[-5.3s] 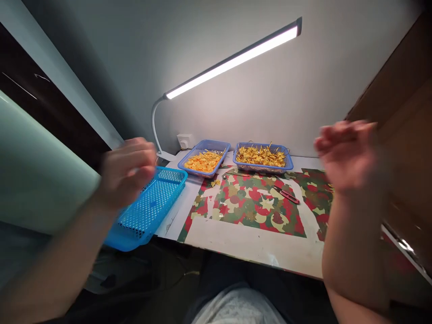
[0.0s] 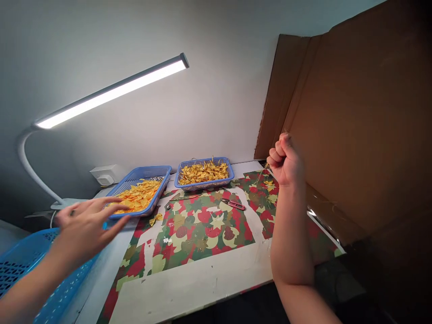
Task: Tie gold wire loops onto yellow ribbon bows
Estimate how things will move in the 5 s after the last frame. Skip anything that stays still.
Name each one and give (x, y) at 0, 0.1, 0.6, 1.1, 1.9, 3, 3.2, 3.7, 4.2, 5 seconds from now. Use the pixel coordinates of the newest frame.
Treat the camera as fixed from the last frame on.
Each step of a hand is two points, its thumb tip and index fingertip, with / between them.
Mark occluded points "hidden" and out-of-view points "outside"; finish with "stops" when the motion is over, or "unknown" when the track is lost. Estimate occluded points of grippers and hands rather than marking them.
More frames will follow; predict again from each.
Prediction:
thin gold thread: (265, 169) (263, 169) (279, 131) hidden hidden hidden hidden hidden hidden (217, 167)
right hand: (283, 135)/(287, 146) (277, 135)/(280, 146) (276, 131)/(279, 142) (254, 137)/(257, 136) (233, 143)/(246, 146) (224, 148)/(230, 148) (223, 148)/(230, 148) (223, 148)/(230, 147) (228, 146)/(237, 146) (224, 148)/(231, 148)

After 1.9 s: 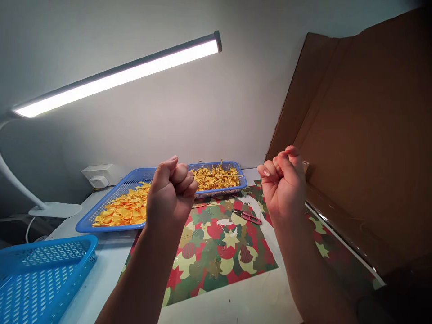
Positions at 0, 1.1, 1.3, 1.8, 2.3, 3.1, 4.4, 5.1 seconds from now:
thin gold thread: hidden hidden hidden hidden hidden (244, 177) (252, 184) (257, 190)
left hand: (183, 159)/(167, 182) (242, 191)/(251, 189) (245, 192)/(250, 193) (245, 189)/(246, 196) (233, 180)/(236, 188) (233, 187)/(239, 181) (239, 190)/(241, 197) (243, 193)/(242, 199)
right hand: (278, 150)/(289, 154) (262, 155)/(267, 155) (261, 155)/(266, 154) (261, 156)/(266, 154) (266, 153)/(273, 152) (260, 155)/(265, 155) (264, 155)/(273, 153) (265, 154)/(265, 154)

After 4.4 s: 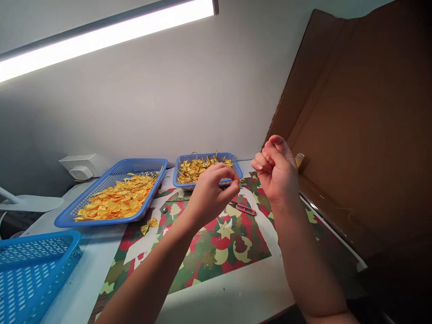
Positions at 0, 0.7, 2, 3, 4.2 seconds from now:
thin gold thread: (248, 175) (254, 181) (233, 175) (222, 181) (219, 179)
left hand: (235, 181)/(237, 188) (239, 185)/(237, 191) (224, 176)/(223, 190) (219, 174)/(216, 189) (214, 173)/(212, 180)
right hand: (263, 143)/(272, 142) (264, 143)/(263, 143) (238, 166)/(239, 170) (226, 185)/(232, 183) (224, 185)/(224, 191)

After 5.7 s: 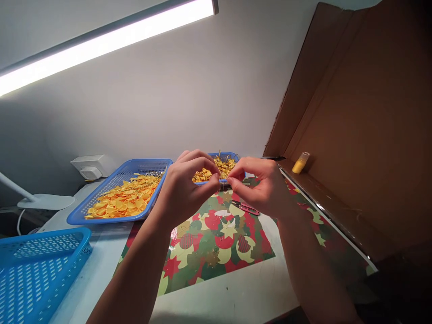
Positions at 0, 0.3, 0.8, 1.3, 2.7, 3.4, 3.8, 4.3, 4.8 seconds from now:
thin gold thread: (223, 182) (225, 182) (226, 180) (227, 180) (231, 178) (231, 178) (229, 180) stops
left hand: (216, 173)/(217, 180) (219, 175)/(219, 182) (218, 174)/(218, 182) (218, 173)/(218, 181) (225, 179)/(233, 182) (221, 181)/(224, 185) (222, 181)/(225, 185) (221, 182)/(224, 187) (221, 183)/(223, 191)
right hand: (233, 180)/(233, 189) (232, 182)/(231, 189) (234, 178)/(236, 187) (236, 178)/(236, 187) (237, 177)/(239, 186) (240, 176)/(243, 184) (239, 176)/(235, 186) (234, 187)/(235, 194) (238, 180)/(240, 188)

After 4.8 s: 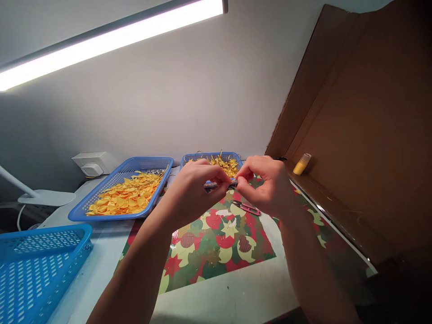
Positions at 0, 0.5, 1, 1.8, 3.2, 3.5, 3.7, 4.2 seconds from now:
thin gold thread: (234, 182) (237, 171) (225, 172) (242, 175) hidden hidden (178, 193) (279, 145)
left hand: (224, 183)/(226, 190) (219, 178)/(220, 185) (183, 189)/(182, 195) (239, 183)/(238, 188) (165, 139)/(173, 150) unknown
right hand: (242, 179)/(244, 187) (256, 164)/(254, 170) (256, 163)/(252, 168) (245, 167)/(243, 174) (261, 169)/(262, 176) (233, 182)/(233, 179) (186, 198)/(192, 177) (308, 140)/(306, 166)

